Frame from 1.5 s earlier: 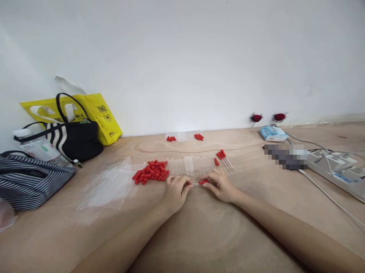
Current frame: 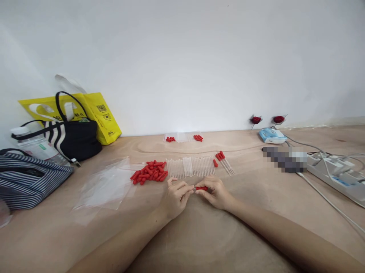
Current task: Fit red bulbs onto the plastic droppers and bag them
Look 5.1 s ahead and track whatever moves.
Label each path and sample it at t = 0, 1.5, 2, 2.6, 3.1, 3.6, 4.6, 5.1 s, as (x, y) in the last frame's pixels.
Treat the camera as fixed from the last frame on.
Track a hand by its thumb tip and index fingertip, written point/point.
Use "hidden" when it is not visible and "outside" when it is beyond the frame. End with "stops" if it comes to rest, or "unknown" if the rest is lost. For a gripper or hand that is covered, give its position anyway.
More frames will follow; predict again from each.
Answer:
red rubber bulb: (202, 189) (205, 186) (207, 183) (238, 147) (220, 152) hidden hidden hidden
clear dropper tube: (192, 189) (194, 186) (195, 186) (223, 155) hidden hidden hidden hidden
red rubber bulb: (216, 163) (216, 163) (216, 163) (216, 163) (216, 163) (214, 161) (211, 158) (202, 183)
clear dropper tube: hidden hidden hidden hidden hidden hidden (186, 158) (189, 184)
left hand: (191, 190)/(195, 190) (189, 188)/(191, 190) (191, 189)/(192, 182) (187, 186)/(187, 177) (186, 187)/(187, 184) (183, 177)/(181, 176) (185, 162)/(183, 165) (183, 184)/(188, 184)
right hand: (197, 191)/(195, 192) (199, 190)/(199, 190) (205, 186)/(201, 184) (234, 147)/(233, 143) (217, 154)/(216, 150) (215, 161)/(219, 163) (212, 162)/(214, 167) (201, 186)/(197, 185)

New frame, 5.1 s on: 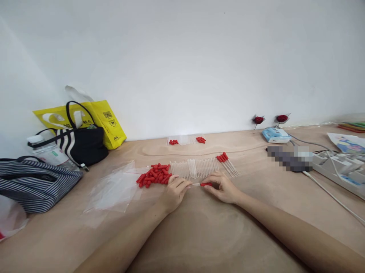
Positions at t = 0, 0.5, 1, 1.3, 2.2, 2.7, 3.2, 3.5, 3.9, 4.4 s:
red rubber bulb: (206, 184) (205, 186) (205, 185) (206, 187) (206, 190) (205, 189) (205, 187) (206, 182) (209, 165) (227, 157)
left hand: (187, 186)/(192, 185) (189, 186)/(194, 186) (190, 188)/(196, 186) (190, 189)/(197, 188) (193, 191)/(198, 190) (194, 191)/(198, 190) (192, 191)/(195, 191) (192, 188)/(194, 189) (194, 188)/(195, 182) (189, 189)/(191, 188)
right hand: (205, 187)/(201, 186) (203, 188)/(199, 189) (203, 188)/(201, 190) (202, 191)/(201, 191) (201, 193)/(201, 193) (200, 193)/(200, 194) (203, 190)/(200, 189) (204, 187)/(200, 178) (205, 167)/(203, 165) (223, 158)/(226, 158)

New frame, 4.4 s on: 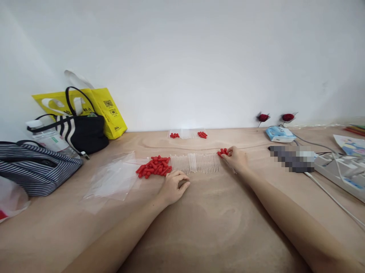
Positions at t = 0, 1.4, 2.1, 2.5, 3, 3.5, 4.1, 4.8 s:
left hand: (188, 183)/(190, 182) (166, 168)/(165, 172) (188, 184)/(190, 182) (187, 180)/(189, 178) (189, 182)/(190, 182) (188, 181)/(190, 181) (188, 184)/(191, 187) (192, 184)/(194, 185)
right hand: (223, 154)/(227, 154) (218, 158)/(220, 164) (208, 180)/(201, 180) (205, 180)/(200, 177) (203, 182)/(198, 180) (201, 186)/(196, 184) (203, 186)/(194, 183) (202, 185)/(198, 185)

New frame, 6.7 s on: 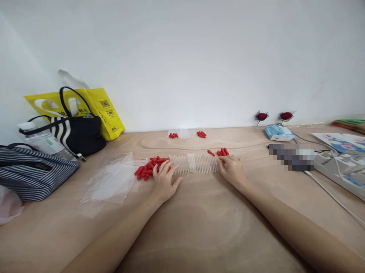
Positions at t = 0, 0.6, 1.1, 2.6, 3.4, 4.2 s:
left hand: (180, 178)/(180, 168) (174, 172)/(172, 168) (164, 167)/(165, 167) (190, 187)/(195, 185) (191, 187)/(194, 187) (193, 191)/(196, 192)
right hand: (219, 162)/(217, 161) (219, 161)/(218, 162) (221, 159)/(222, 161) (206, 186)/(203, 187) (205, 192)/(204, 193) (203, 191)/(202, 194)

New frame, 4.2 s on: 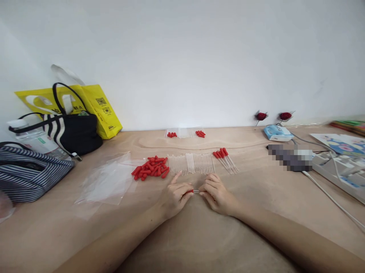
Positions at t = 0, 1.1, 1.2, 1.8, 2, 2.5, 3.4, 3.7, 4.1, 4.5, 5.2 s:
red rubber bulb: (190, 192) (223, 149) (225, 151) (225, 152) (225, 152) hidden hidden hidden hidden hidden hidden
clear dropper tube: (198, 192) (231, 161) (232, 162) hidden hidden hidden hidden hidden hidden hidden hidden
red rubber bulb: hidden hidden hidden hidden hidden hidden (173, 176) (186, 191) (188, 187) (186, 185) (188, 190)
left hand: (191, 192)/(195, 193) (184, 186)/(186, 171) (184, 186)/(186, 173) (181, 181)/(181, 173) (173, 173)/(171, 168) (168, 173)/(163, 172) (174, 177)/(172, 179) (189, 191)/(191, 187) (189, 187)/(193, 187) (187, 185)/(190, 185) (189, 191)/(193, 193)
right hand: (202, 192)/(200, 195) (227, 158)/(227, 158) (231, 157)/(232, 158) (225, 159)/(227, 161) (218, 162)/(220, 164) (218, 162)/(218, 163) (203, 189)/(203, 187) (204, 188)/(201, 188) (205, 188)/(204, 189) (204, 193)/(200, 191) (206, 191)/(200, 192)

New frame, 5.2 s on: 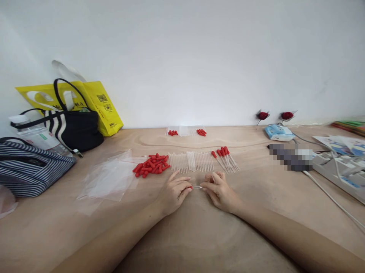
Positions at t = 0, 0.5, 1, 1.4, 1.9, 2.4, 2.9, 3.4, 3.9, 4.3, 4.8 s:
red rubber bulb: (189, 187) (190, 188) (190, 189) (191, 190) (203, 159) (215, 154) stops
clear dropper tube: (198, 187) (198, 188) (201, 190) (200, 191) (215, 165) hidden hidden hidden hidden (220, 165) (220, 165)
red rubber bulb: hidden hidden hidden hidden hidden hidden hidden hidden (169, 167) (185, 186) (190, 187)
clear dropper tube: hidden hidden hidden hidden hidden hidden hidden hidden (208, 158) (203, 185) (199, 188)
left hand: (190, 188)/(194, 190) (191, 189)/(194, 191) (191, 193)/(194, 189) (191, 191)/(196, 191) (187, 185)/(189, 171) (187, 186)/(190, 177) (187, 187)/(189, 181) (167, 169)/(164, 167) (169, 168)/(169, 169) (185, 188)/(186, 186) (189, 187)/(192, 187)
right hand: (206, 188)/(200, 190) (203, 189)/(198, 191) (205, 191)/(202, 192) (204, 192)/(202, 195) (216, 166)/(214, 168) (221, 159)/(222, 160) (218, 158)/(220, 157) (215, 160)/(216, 162) (213, 162)/(214, 164) (209, 185)/(212, 187) (204, 188)/(202, 188)

